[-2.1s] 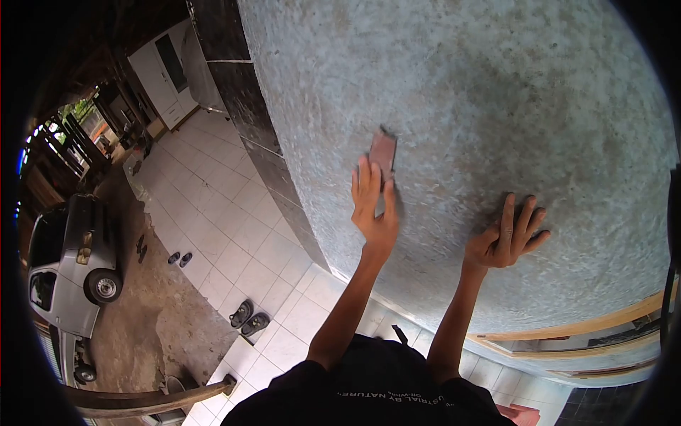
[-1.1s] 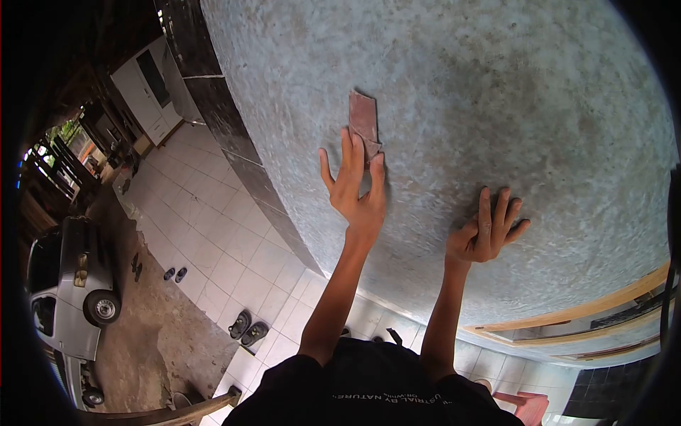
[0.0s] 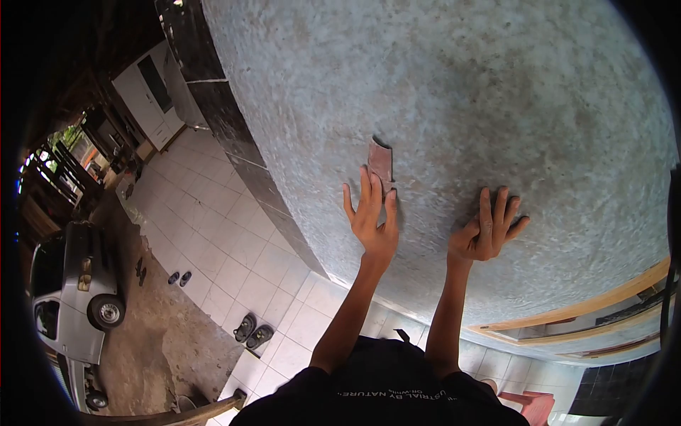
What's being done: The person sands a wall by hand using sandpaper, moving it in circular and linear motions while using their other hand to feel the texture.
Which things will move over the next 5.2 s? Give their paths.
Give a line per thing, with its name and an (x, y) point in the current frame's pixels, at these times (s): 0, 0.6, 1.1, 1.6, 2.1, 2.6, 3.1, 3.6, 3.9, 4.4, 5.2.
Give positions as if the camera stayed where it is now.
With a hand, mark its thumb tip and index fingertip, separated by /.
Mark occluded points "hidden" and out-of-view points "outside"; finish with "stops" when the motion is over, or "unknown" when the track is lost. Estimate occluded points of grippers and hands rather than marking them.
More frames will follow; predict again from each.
reddish-brown sandpaper strip: (380, 164) (385, 125) (390, 106) (342, 112) (333, 135) (315, 148) (305, 169) (316, 186) (299, 172) (299, 178) (361, 207)
left hand: (390, 191)/(372, 171) (397, 161)/(377, 137) (402, 147)/(382, 120) (360, 143)/(336, 120) (346, 164)/(327, 146) (327, 172)/(308, 156) (320, 187)/(302, 175) (333, 203)/(315, 193) (319, 189)/(299, 179) (321, 190)/(297, 182) (377, 229)/(354, 209)
right hand: (482, 219)/(483, 188) (483, 219)/(482, 189) (482, 221)/(481, 191) (481, 223)/(480, 193) (453, 221)/(447, 193) (450, 221)/(442, 196) (447, 224)/(436, 200) (416, 219)/(403, 199) (398, 217)/(381, 200) (392, 221)/(379, 206) (392, 224)/(380, 208)

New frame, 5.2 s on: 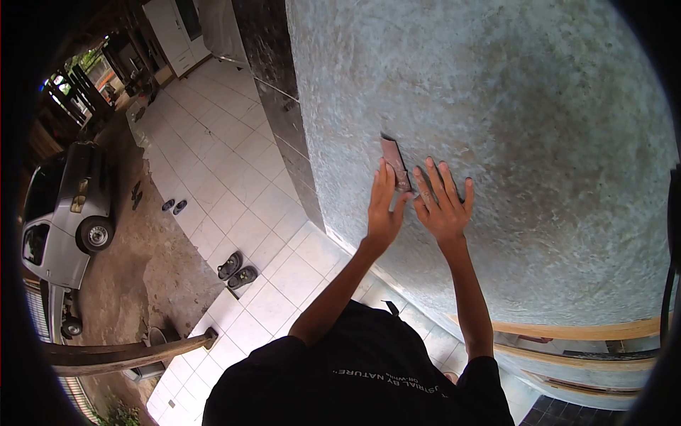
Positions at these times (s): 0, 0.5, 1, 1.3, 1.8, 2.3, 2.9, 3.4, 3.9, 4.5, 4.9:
reddish-brown sandpaper strip: (395, 163) (399, 167) (387, 143) (375, 137) (373, 138) (373, 132) (387, 144) (401, 162) (395, 155) (386, 144) (394, 155)
left hand: (404, 190)/(388, 163) (406, 197)/(393, 168) (399, 176)/(387, 149) (393, 167)/(375, 139) (390, 164)/(373, 136) (392, 160)/(371, 133) (404, 173)/(382, 146) (411, 189)/(393, 160) (411, 185)/(391, 156) (403, 174)/(382, 144) (410, 185)/(389, 155)
right hand: (425, 190)/(417, 169) (426, 191)/(417, 171) (425, 192)/(416, 173) (427, 193)/(417, 174) (426, 193)/(416, 175) (429, 197)/(419, 176) (446, 204)/(437, 184) (443, 202)/(434, 181) unknown

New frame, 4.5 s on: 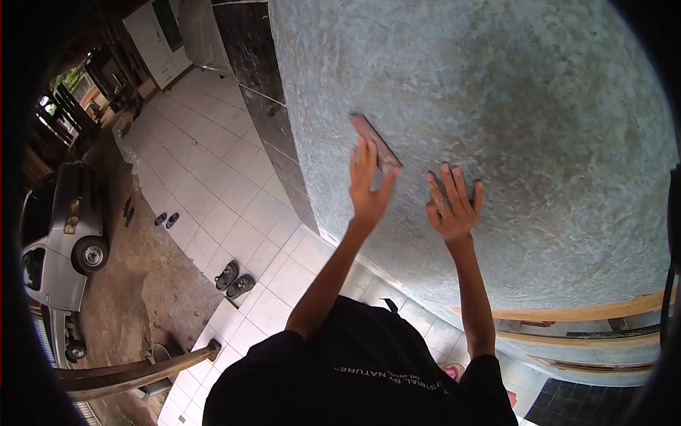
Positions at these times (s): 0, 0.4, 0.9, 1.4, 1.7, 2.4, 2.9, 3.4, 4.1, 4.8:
reddish-brown sandpaper strip: (376, 143) (384, 152) (378, 160) (379, 164) (361, 148) (374, 172) (365, 170) (355, 171) (349, 178) (342, 184)
left hand: (395, 171)/(372, 143) (402, 181)/(380, 154) (401, 188)/(372, 158) (398, 193)/(376, 165) (381, 175)/(356, 149) (395, 200)/(370, 173) (387, 196)/(360, 171) (380, 192)/(349, 170) (371, 195)/(343, 178) (359, 196)/(335, 181)
right hand: (438, 195)/(428, 177) (439, 195)/(427, 176) (438, 194)/(426, 176) (438, 194)/(425, 175) (438, 195)/(424, 176) (438, 195)/(426, 176) (438, 194)/(425, 176) (439, 194)/(426, 177) (440, 195)/(425, 178) (398, 197)/(385, 180)

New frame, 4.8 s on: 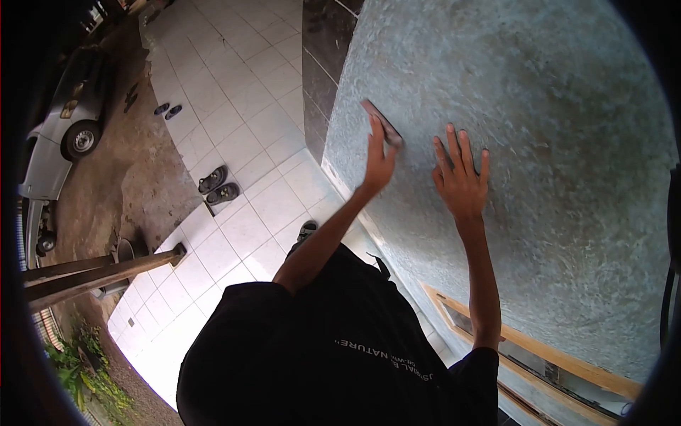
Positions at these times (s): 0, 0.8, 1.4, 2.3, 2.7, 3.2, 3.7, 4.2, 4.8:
reddish-brown sandpaper strip: (382, 122) (394, 149) (371, 131) (370, 139) (375, 145) (369, 139) (374, 135) (391, 138) (396, 132)
left hand: (396, 143)/(375, 117) (409, 173)/(387, 144) (388, 146)/(364, 127) (387, 151)/(363, 134) (392, 160)/(366, 141) (387, 154)/(363, 135) (394, 154)/(367, 130) (404, 166)/(379, 130) (409, 169)/(389, 127)
right hand: (443, 163)/(439, 140) (426, 159)/(422, 141) (424, 158)/(422, 143) (417, 157)/(413, 140) (416, 155)/(412, 141) unknown

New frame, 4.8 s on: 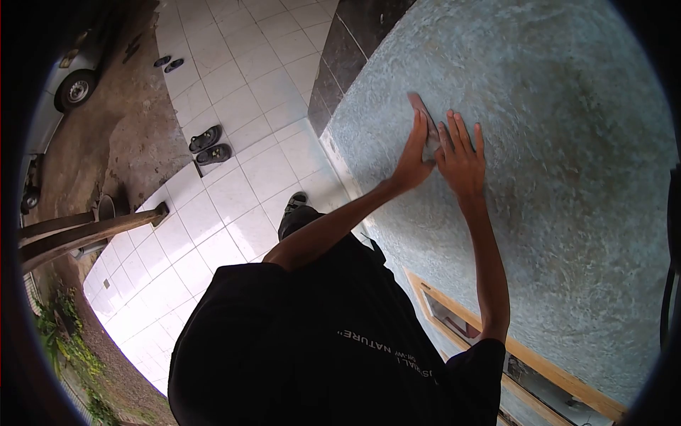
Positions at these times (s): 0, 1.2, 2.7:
reddish-brown sandpaper strip: (426, 119) (423, 119) (401, 121)
left hand: (431, 158)/(421, 113) (428, 162)/(415, 115) (412, 146)/(394, 110)

